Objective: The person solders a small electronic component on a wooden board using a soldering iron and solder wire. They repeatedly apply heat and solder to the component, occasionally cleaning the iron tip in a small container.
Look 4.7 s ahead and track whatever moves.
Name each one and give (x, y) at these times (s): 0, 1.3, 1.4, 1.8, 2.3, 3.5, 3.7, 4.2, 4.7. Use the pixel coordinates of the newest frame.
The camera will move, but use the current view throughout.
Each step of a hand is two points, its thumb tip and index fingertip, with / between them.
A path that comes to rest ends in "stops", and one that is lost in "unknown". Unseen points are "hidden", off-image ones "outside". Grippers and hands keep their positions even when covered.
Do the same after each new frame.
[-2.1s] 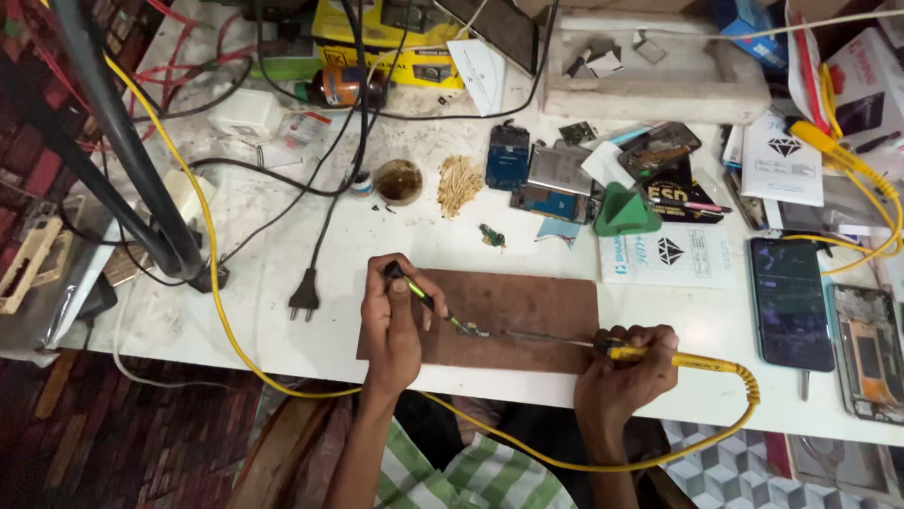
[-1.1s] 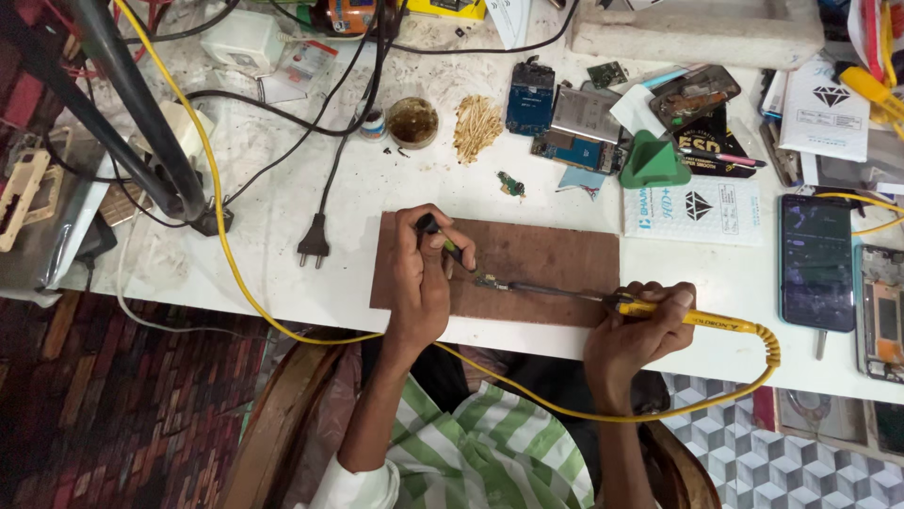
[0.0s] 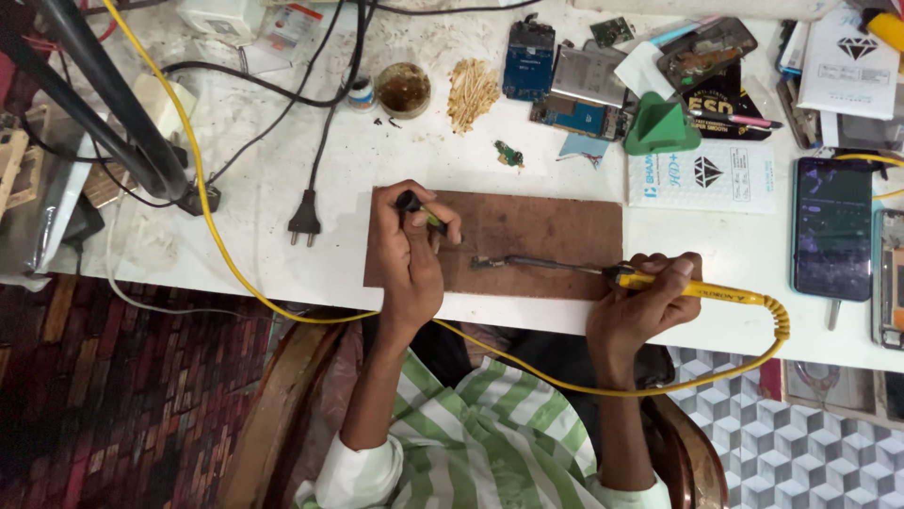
yellow soldering iron: (640, 281) (648, 284) (649, 285) (645, 285) (640, 286) (652, 245) (641, 140) (500, 94) (486, 100)
green and black screwdriver: (431, 221) (439, 227) (441, 227) (446, 232) (444, 233) (442, 225) (450, 231) (448, 224) (452, 231)
left hand: (417, 208)/(432, 199) (425, 221)/(441, 209) (426, 220)/(441, 210) (432, 221)/(446, 210) (430, 225)/(445, 209) (427, 213)/(441, 196) (434, 213)/(448, 198) (436, 210)/(446, 195) (439, 216)/(450, 202)
right hand: (690, 264)/(659, 279) (704, 272)/(668, 281) (705, 271)/(669, 282) (701, 271)/(667, 279) (694, 270)/(663, 279) (707, 224)/(673, 235) (678, 128)/(659, 134) (494, 100)/(488, 87) (488, 108)/(480, 93)

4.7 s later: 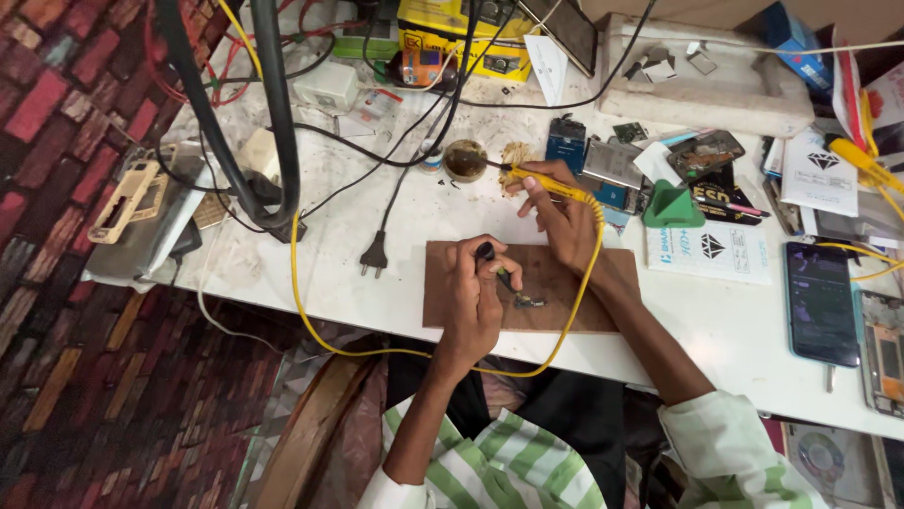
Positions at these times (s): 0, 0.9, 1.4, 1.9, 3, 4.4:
yellow soldering iron: (528, 175) (675, 291) (671, 304) (671, 307) (663, 312) (654, 317)
right hand: (531, 181)/(522, 171) (730, 283)/(686, 287) (719, 291)/(677, 300) (719, 299)/(679, 303) (711, 301)/(674, 308) (700, 304)/(660, 313)

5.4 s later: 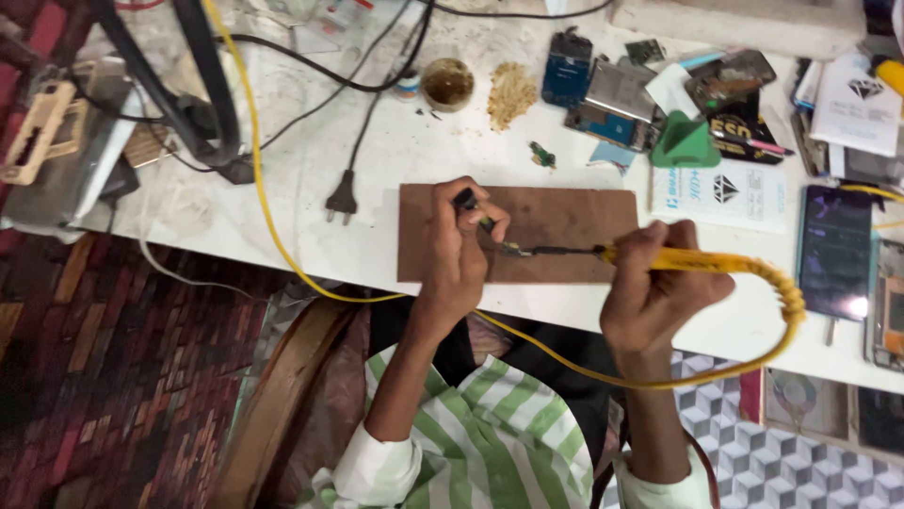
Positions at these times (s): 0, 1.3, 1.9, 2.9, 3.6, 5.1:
yellow soldering iron: (629, 256) (700, 208) (561, 111) (611, 114) (712, 259) (678, 281)
green and black screwdriver: (483, 221) (482, 219) (496, 216) (503, 222) (494, 217) (495, 217)
left hand: (472, 203)/(482, 194) (469, 205)/(477, 193) (486, 199)/(491, 188) (491, 203)/(499, 195) (485, 198)/(493, 196) (482, 205)/(494, 198)
right hand: (645, 230)/(675, 235) (736, 219)/(717, 209) (571, 118)/(561, 102) (637, 119)/(620, 100) (760, 277)/(712, 255) (725, 271)/(681, 279)

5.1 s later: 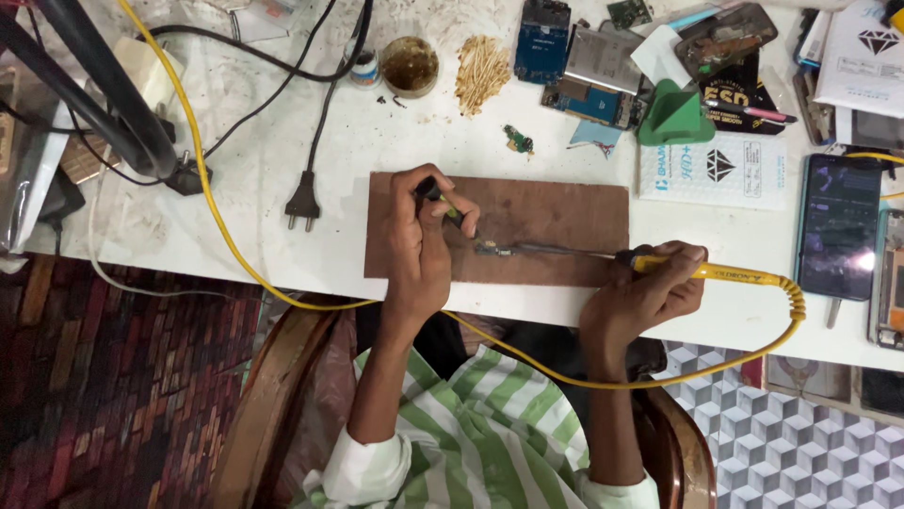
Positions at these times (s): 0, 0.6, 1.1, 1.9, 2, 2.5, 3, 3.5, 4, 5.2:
yellow soldering iron: (653, 264) (651, 268) (651, 268) (651, 261) (649, 264) (650, 263) (647, 262) (625, 266) (665, 255) (507, 114)
green and black screwdriver: (451, 211) (453, 215) (454, 217) (454, 213) (453, 213) (452, 216) (452, 210) (454, 212) (454, 214) (474, 221)
left hand: (434, 199)/(450, 189) (440, 196)/(450, 188) (442, 197)/(454, 192) (440, 189)/(453, 181) (439, 192)/(452, 184) (437, 195)/(453, 184) (438, 189)/(452, 180) (442, 193)/(454, 181) (441, 194)/(457, 180) (460, 202)/(472, 186)
right hand: (700, 253)/(656, 262) (703, 255)/(658, 262) (702, 259)/(658, 265) (702, 250)/(659, 257) (699, 252)/(655, 260) (698, 250)/(655, 260) (696, 252)/(652, 260) (645, 247)/(630, 261) (713, 260)/(671, 247) (499, 123)/(487, 88)

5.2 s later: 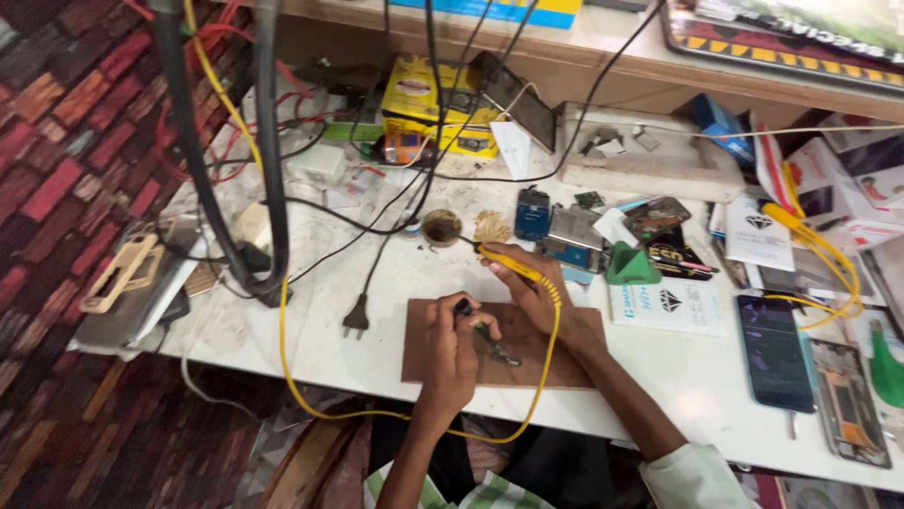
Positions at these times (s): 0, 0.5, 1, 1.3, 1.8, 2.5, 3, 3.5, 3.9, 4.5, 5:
yellow soldering iron: (500, 257) (531, 245) (626, 296) (697, 319) (759, 291) (685, 321) (674, 328) (667, 330) (670, 335) (660, 334) (654, 338)
green and black screwdriver: (480, 328) (470, 325) (476, 320) (476, 334) (609, 499) (459, 341) (479, 352) (469, 351) (496, 356) (470, 352) (463, 330)
small circuit board component: (504, 358) (504, 358) (504, 358) (504, 358) (504, 358) (504, 358) (513, 331) (522, 342) (532, 350) (515, 338) (510, 329)
left hand: (470, 313)/(478, 304) (451, 310)/(463, 306) (463, 304)/(470, 301) (468, 323)/(476, 319) outside/(602, 484) (465, 345)/(467, 339) (478, 353)/(478, 352) (463, 342)/(467, 342) (495, 353)/(495, 352) (468, 351)/(469, 351) (460, 331)/(463, 328)
right hand: (495, 263)/(486, 241) (535, 265)/(529, 234) (642, 317)/(635, 286) (729, 351)/(708, 304) (804, 350)/(786, 285) (706, 351)/(695, 312) (695, 354)/(681, 318) (689, 358)/(675, 320) (693, 359)/(676, 322) (687, 361)/(668, 323) (692, 365)/(661, 332)

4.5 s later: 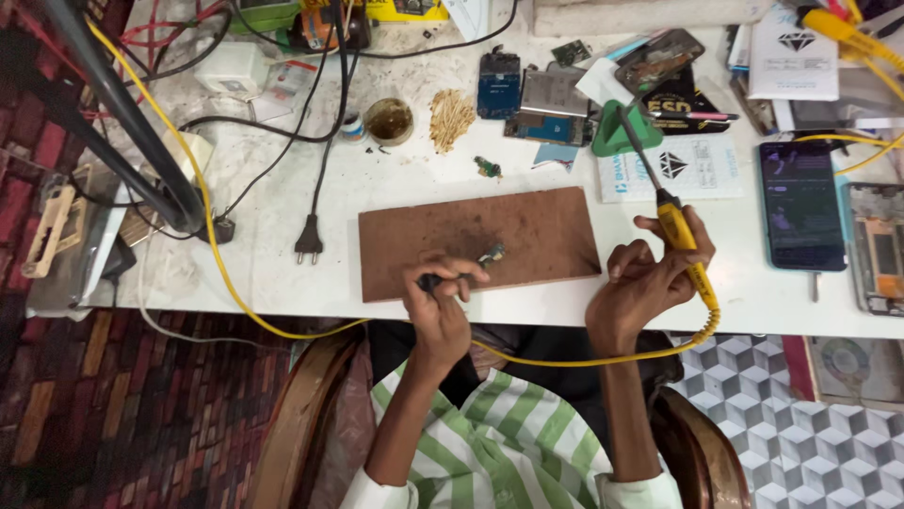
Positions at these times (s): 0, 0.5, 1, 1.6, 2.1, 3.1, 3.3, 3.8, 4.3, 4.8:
yellow soldering iron: (675, 226) (668, 232) (657, 254) (651, 266) (649, 274) (652, 292) (640, 285) (628, 273) (641, 269) (645, 283)
green and black screwdriver: (448, 274) (437, 251) (436, 239) (438, 235) (432, 240) (439, 250) stops
small circuit board component: (493, 254) (484, 246) (477, 250) (468, 252) (464, 252) (460, 252) (458, 245) (463, 252) (462, 248) (462, 236)
left hand: (444, 274)/(447, 274) (433, 253)/(438, 248) (426, 234)/(434, 226) (431, 226)/(444, 215) (426, 236)/(440, 225) (432, 243)/(439, 235) (430, 246)/(436, 241) (444, 254)/(449, 242) (440, 257)/(444, 248) (441, 255)/(443, 248)
right hand: (706, 256)/(687, 211) (713, 261)/(677, 223) (720, 266)/(667, 246) (716, 274)/(658, 266) (704, 257)/(661, 263) (644, 284)/(668, 288) (666, 307)/(667, 284) (637, 284)/(642, 268) (668, 271)/(649, 260) (682, 292)/(652, 277)

